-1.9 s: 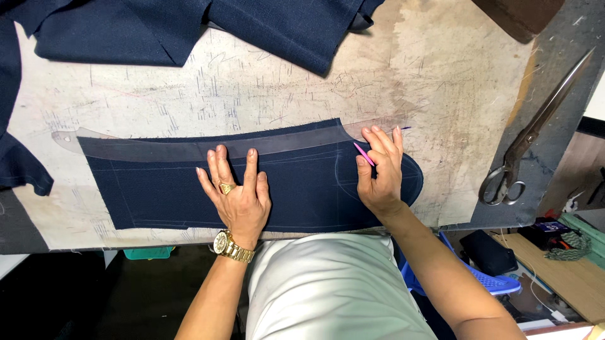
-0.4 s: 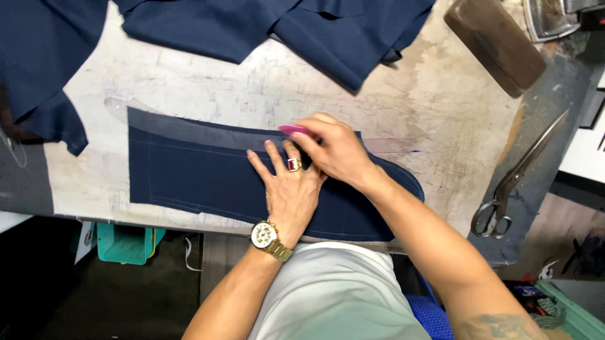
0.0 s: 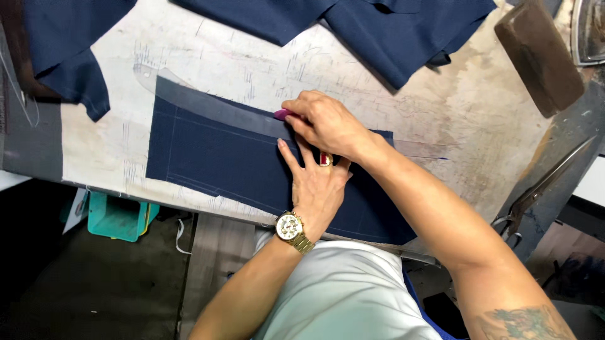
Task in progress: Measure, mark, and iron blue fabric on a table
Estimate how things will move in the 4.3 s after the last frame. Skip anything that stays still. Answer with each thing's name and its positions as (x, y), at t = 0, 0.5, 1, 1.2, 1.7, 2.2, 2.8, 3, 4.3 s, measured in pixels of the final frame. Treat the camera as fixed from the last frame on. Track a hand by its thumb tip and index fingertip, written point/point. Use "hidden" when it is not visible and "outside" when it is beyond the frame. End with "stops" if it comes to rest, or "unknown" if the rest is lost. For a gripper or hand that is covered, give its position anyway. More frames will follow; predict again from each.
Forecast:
pink tailor's chalk: (283, 114) (282, 116) (306, 122) (324, 126) (371, 124) (368, 127) (374, 127) (352, 128) (397, 159)
left hand: (346, 174)/(346, 149) (345, 173)/(346, 150) (347, 174)/(346, 151) (348, 173)/(347, 149) (351, 172)/(353, 143) (350, 172)/(352, 144) (376, 178)/(379, 152) (376, 178)/(377, 155) (312, 164)/(306, 135)
right hand: (288, 120)/(282, 110) (290, 123)/(282, 115) (316, 129)/(312, 125) (332, 132)/(332, 130) (374, 128)/(372, 126) (370, 132)/(366, 126) (376, 130)/(373, 119) (359, 131)/(351, 122) (395, 160)/(396, 153)

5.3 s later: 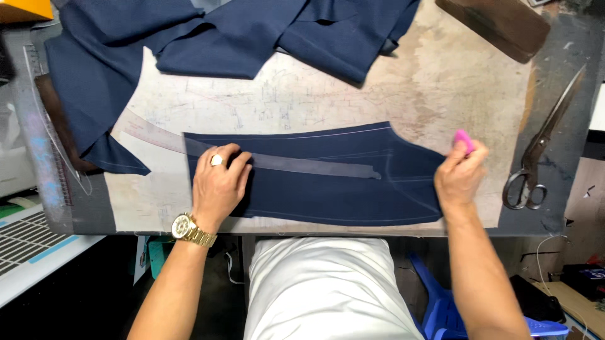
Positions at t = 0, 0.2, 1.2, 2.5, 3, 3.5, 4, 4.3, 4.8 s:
navy fabric sleeve piece: (323, 178) (374, 177) (365, 175) stops
clear curved ruler: (241, 160) (266, 157) (240, 143) (235, 138) (235, 139) (237, 139) (238, 141) (239, 146) (229, 177)
pink tailor's chalk: (463, 142) (528, 146) (364, 160) (353, 162) (357, 161) (358, 161) (359, 161) (360, 160) (331, 185)
left hand: (248, 164)/(249, 155) (276, 180)/(276, 166) (293, 170)/(285, 148) (277, 166)/(269, 148) (278, 166)/(272, 147) (276, 166)/(265, 147) (275, 165)/(264, 147) (271, 167)/(263, 152) (266, 191)/(247, 183)
right hand: (463, 142)/(466, 146) (526, 146)/(527, 150) (358, 161)/(360, 158) (350, 160)/(351, 160) (353, 160)/(354, 161) (355, 161)/(355, 160) (355, 161)/(357, 161) (357, 162)/(359, 162) (331, 188)/(329, 187)

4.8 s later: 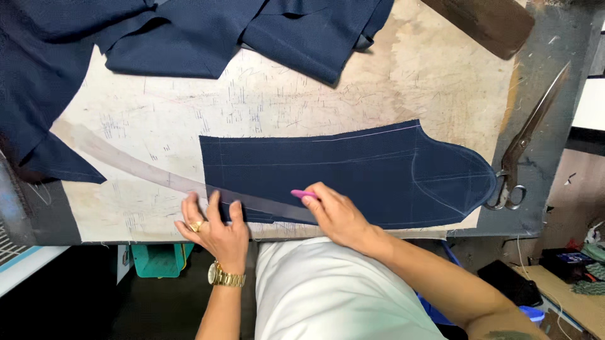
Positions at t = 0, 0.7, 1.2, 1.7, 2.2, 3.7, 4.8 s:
clear curved ruler: (194, 188) (170, 203) (124, 224) (331, 167) (323, 142) (332, 145) (332, 145)
pink tailor's chalk: (303, 195) (378, 165) (433, 155) (471, 165) (353, 166) stops
left hand: (237, 200)/(216, 192) (229, 216)/(182, 227) (204, 266)/(193, 264) (265, 177)/(291, 171) (271, 175)/(258, 150) (278, 178)/(270, 154) (277, 177)/(270, 153)
right hand: (303, 198)/(302, 196) (377, 170)/(376, 165) (433, 165)/(432, 153) (464, 168)/(462, 160) (348, 168)/(349, 164) stops

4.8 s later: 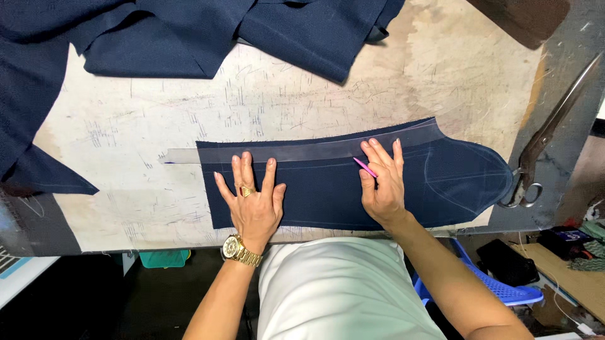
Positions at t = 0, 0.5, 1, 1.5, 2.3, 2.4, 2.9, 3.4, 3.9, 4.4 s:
clear curved ruler: (340, 148) (342, 148) (346, 147) (346, 148) (348, 148) (349, 147) (354, 147) (355, 146) (356, 145) (360, 145)

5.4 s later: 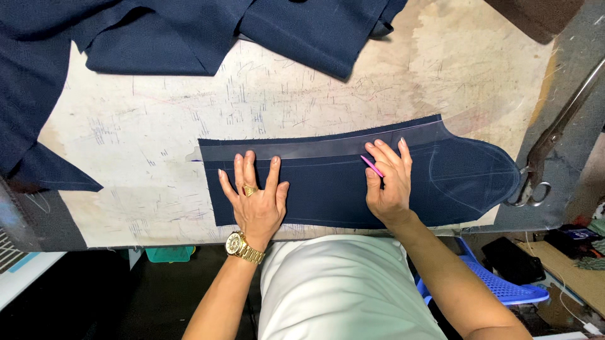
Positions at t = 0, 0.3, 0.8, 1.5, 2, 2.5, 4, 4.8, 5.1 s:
pink tailor's chalk: (372, 166) (371, 165) (372, 165) (372, 164) (372, 165) (242, 154) (250, 141) (192, 148) (287, 145)
left hand: (285, 181)/(278, 158) (286, 181)/(278, 157) (286, 181)/(278, 157) (284, 179)/(279, 156) (303, 181)/(297, 155) (298, 185)/(289, 162) stops
right hand: (367, 165)/(368, 167) (367, 165)/(368, 167) (367, 164)/(368, 166) (367, 163)/(368, 165) (368, 165)/(369, 164) (252, 153)/(245, 145) (265, 139)/(264, 135) (209, 147)/(218, 147) (297, 141)/(306, 143)

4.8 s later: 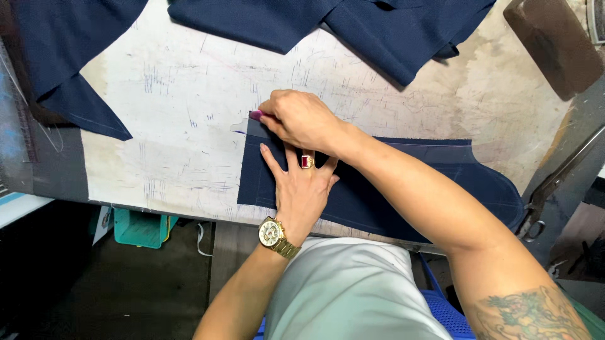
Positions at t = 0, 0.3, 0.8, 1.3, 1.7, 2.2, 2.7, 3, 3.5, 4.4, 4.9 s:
navy fabric sleeve piece: (372, 186) (372, 186) (372, 186) (372, 186) (372, 186) (372, 186) (372, 186) (372, 186) (377, 183) (315, 154) (317, 152)
clear curved ruler: (392, 151) (399, 151) (423, 155) (417, 151) (414, 151) (435, 160) (479, 120) (466, 128) stops
pink tailor's chalk: (256, 114) (349, 132) (406, 139) (326, 128) (325, 129) (463, 141) (467, 188) (514, 136) (524, 130) stops
left hand: (334, 177)/(336, 154) (337, 176)/(338, 149) (356, 178)/(359, 150) (359, 181)/(358, 159) (359, 181)/(359, 158) (362, 180)/(366, 151) (357, 109)/(354, 80) (304, 160)/(297, 135) (240, 167)/(230, 150) (189, 126)/(172, 128) (190, 140)/(181, 152)
right hand: (265, 120)/(272, 122) (353, 133)/(357, 138) (406, 141)/(404, 138) (329, 132)/(327, 130) (330, 132)/(335, 136) (462, 149)/(455, 145) (471, 191)/(471, 179) (514, 140)/(521, 131) (503, 176)/(511, 168) (361, 174)/(367, 166) (454, 191)/(471, 188)

